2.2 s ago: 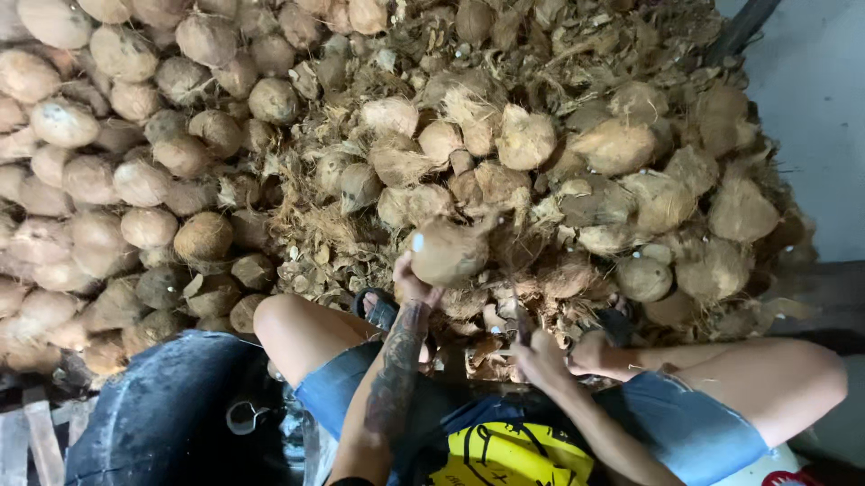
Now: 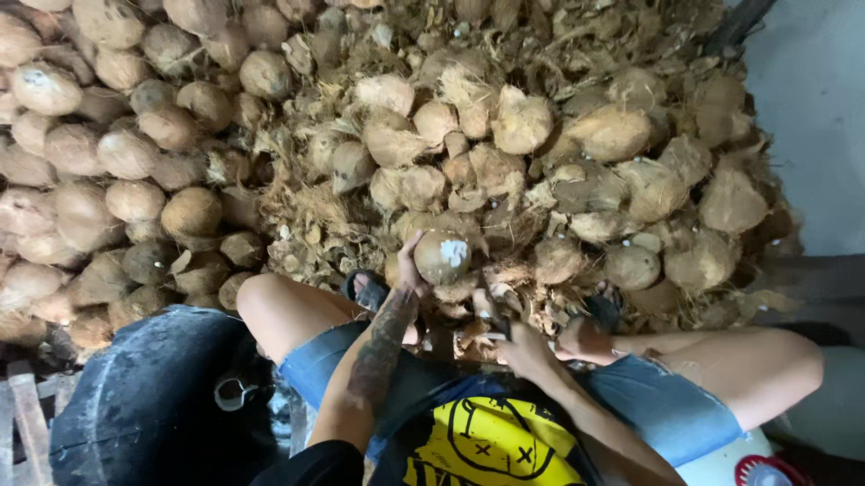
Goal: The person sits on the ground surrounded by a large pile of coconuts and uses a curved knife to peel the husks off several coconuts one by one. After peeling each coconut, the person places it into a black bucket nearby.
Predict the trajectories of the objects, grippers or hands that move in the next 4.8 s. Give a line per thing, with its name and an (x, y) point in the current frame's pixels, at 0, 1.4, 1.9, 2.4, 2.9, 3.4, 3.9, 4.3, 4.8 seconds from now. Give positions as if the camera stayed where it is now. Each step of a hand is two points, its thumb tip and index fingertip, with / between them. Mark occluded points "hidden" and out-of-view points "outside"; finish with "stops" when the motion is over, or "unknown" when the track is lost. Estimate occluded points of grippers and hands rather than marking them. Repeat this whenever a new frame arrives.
curved knife with black handle: (495, 311) (538, 295) (515, 297) (510, 286) (517, 283) (510, 267) (520, 291) (454, 310) (495, 369)
left hand: (421, 231)/(441, 233) (418, 240)/(436, 239) (426, 238)/(445, 240) (417, 234)/(438, 236) (429, 233)/(450, 243) (404, 230)/(430, 230) (408, 236)/(438, 237) (424, 239)/(443, 246) (428, 244)/(449, 251)
right hand: (495, 354)/(505, 353) (514, 342)/(520, 352) (502, 349)/(505, 333) (494, 349)/(503, 344) (509, 340)/(513, 349) (505, 335)/(512, 345) (508, 341)/(518, 362) (485, 355)/(492, 329) (497, 352)/(499, 345)

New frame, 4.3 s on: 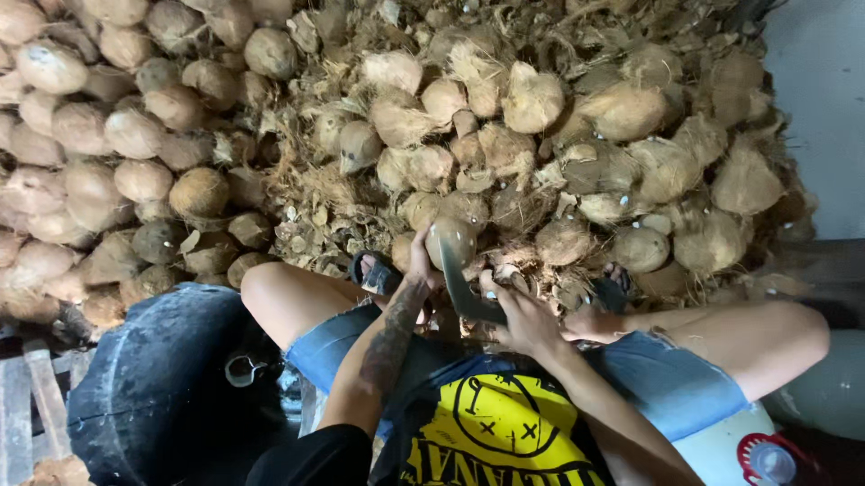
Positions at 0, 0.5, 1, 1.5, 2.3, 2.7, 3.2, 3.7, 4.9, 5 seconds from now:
curved knife with black handle: (461, 290) (501, 348) (466, 292) (485, 162) (474, 162) stops
brown coconut with large white patches: (450, 244) (453, 247) (446, 241) (433, 234) (317, 210) (148, 363) (274, 363) (267, 366) hidden hidden
left hand: (432, 219)/(450, 226) (436, 224)/(456, 232) (426, 217)/(450, 225) (411, 216)/(435, 219) (273, 204)/(297, 193) (94, 379)/(119, 346) (243, 386)/(273, 362) (262, 395)/(281, 381) (205, 97)/(220, 114) (304, 129)/(316, 141)
right hand: (490, 335)/(498, 310) (503, 332)/(505, 325) (507, 335)/(511, 311) (503, 204)/(510, 180) (338, 199)/(324, 174) (138, 335)/(137, 332) (268, 356)/(274, 347) (261, 368)/(283, 368) (469, 94)/(471, 88) (525, 151)/(518, 145)

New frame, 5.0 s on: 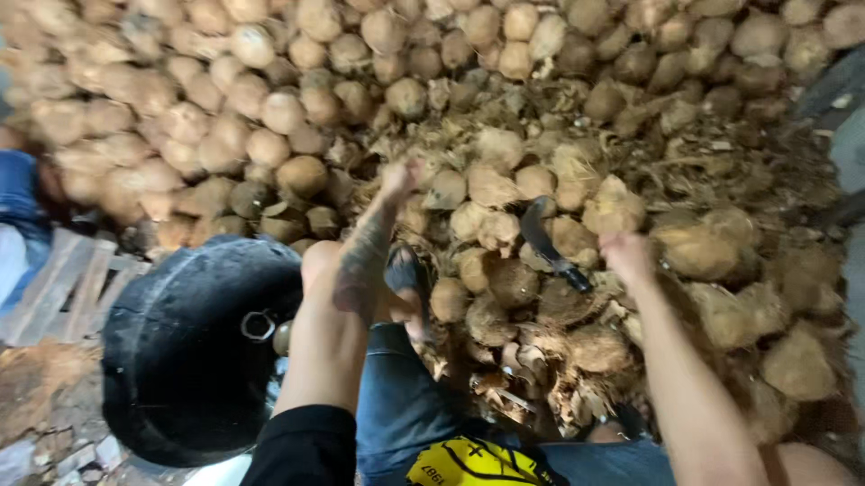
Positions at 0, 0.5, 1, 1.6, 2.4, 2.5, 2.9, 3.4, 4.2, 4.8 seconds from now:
curved knife with black handle: (541, 240) (545, 236) (609, 307) (616, 331) (514, 330) (525, 337) (516, 333) (663, 469) (524, 350) (534, 368)
brown coconut with small white spots: (512, 281) (512, 281) (520, 279) (509, 273) (502, 279) (501, 287) (499, 279) (490, 283) (486, 272) (495, 280)
left hand: (423, 156)/(426, 169) (510, 265)/(508, 256) (532, 266)/(506, 290) (499, 237)/(501, 265) (488, 255)/(502, 268) (490, 259)/(501, 273) (487, 255)/(500, 268) (475, 256)/(494, 268) (475, 241)/(493, 252) (479, 251)/(494, 261)
right hand: (597, 247)/(593, 239) (559, 288)/(573, 263) (588, 332)/(591, 323) (551, 364)/(563, 370) (500, 389)/(511, 414) (498, 388)/(509, 423) (507, 387)/(512, 369) (534, 390)/(537, 394) (516, 382)/(520, 394) (508, 377)/(512, 394)

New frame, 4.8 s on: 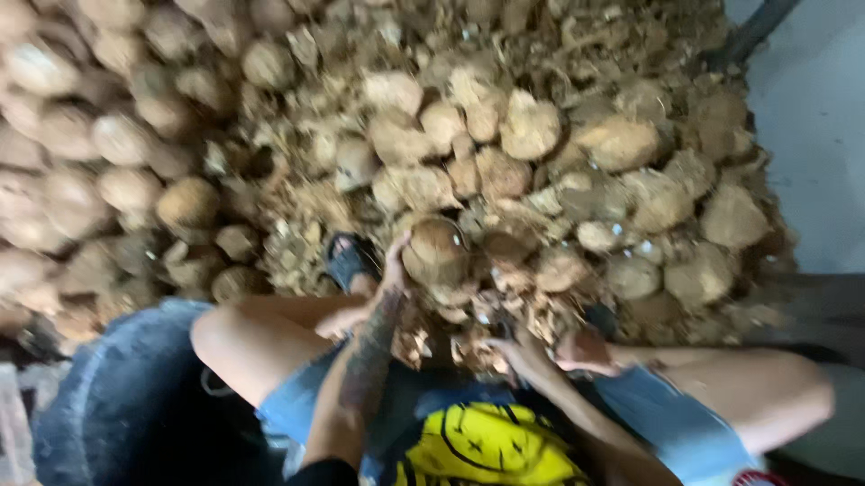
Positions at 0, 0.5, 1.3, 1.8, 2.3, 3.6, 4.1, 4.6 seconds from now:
curved knife with black handle: (503, 321) (501, 307) (510, 285) (491, 287) (515, 327) (537, 277) (523, 295) (515, 313)
left hand: (407, 230)/(427, 230) (426, 236)/(435, 246) (408, 235)/(430, 235) (395, 229)/(424, 227) (419, 236)/(440, 233) (407, 226)/(431, 229) (409, 228)/(429, 221) (414, 231)/(434, 235)
right hand: (481, 344)/(491, 356) (498, 348)/(505, 352) (496, 333)/(506, 343) (493, 344)/(502, 355) (491, 349)/(501, 343) (522, 324)/(527, 349) (505, 340)/(508, 344) (494, 346)/(508, 360)

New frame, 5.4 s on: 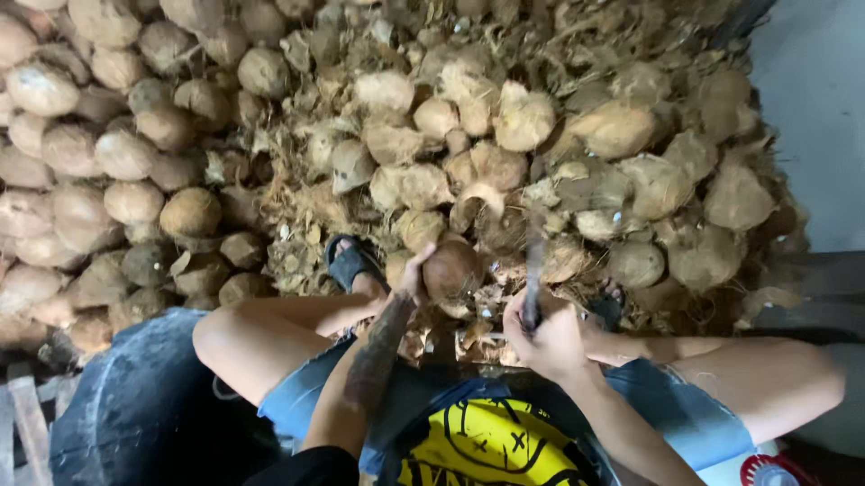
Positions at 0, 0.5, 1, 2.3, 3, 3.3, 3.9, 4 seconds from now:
curved knife with black handle: (532, 277) (497, 289) (497, 320) (516, 277) (530, 278) (501, 323) (504, 314) (497, 282)
brown coconut with small white spots: (453, 270) (438, 253) (430, 248) (426, 245) (434, 252) (441, 263) (439, 261) (435, 252)
left hand: (426, 243)/(445, 248) (406, 230)/(428, 231) (398, 236)/(422, 231) (389, 230)/(417, 224) (410, 232)/(428, 234) (418, 234)/(432, 238) (410, 233)/(433, 235) (407, 233)/(433, 233)
right hand: (507, 323)/(511, 324) (490, 347)/(499, 365) (478, 338)/(481, 346) (505, 331)/(508, 343) (501, 333)/(507, 336) (491, 341)/(501, 347) (493, 338)/(505, 352) (497, 337)/(504, 352)

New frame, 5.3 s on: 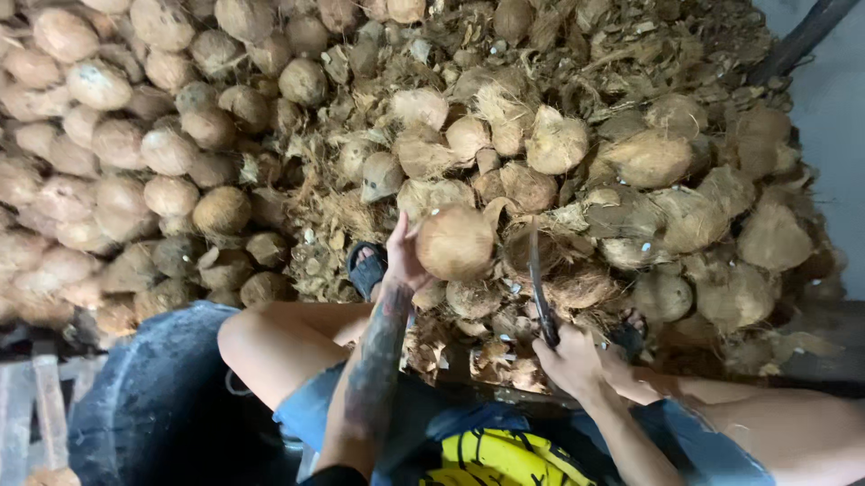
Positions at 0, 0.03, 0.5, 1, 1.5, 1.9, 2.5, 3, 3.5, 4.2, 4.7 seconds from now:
curved knife with black handle: (538, 283) (540, 288) (542, 327) (493, 295) (544, 362) (534, 292) (534, 300) (544, 250) (503, 187) hidden hidden
brown coconut with small white spots: (454, 243) (452, 247) (464, 252) (459, 259) (469, 266) (459, 262) (454, 268) (458, 254) (447, 254) (161, 317) (200, 374)
left hand: (406, 209)/(448, 212) (410, 211)/(448, 214) (432, 228)/(461, 233) (436, 233)/(455, 240) (446, 230)/(471, 234) (426, 232)/(455, 232) (426, 236)/(458, 238) (428, 235)/(458, 235) (426, 227)/(448, 234) (81, 321)/(150, 285) (154, 395)/(193, 378)
right hand: (533, 354)/(543, 358) (538, 353)/(545, 358) (526, 352)/(528, 358) (507, 358)/(512, 352) (523, 358)/(528, 340) (529, 342)/(537, 324) (521, 343)/(537, 336) (533, 312)/(543, 305) (528, 224)/(535, 196) (391, 202)/(387, 183) (195, 354)/(199, 344)

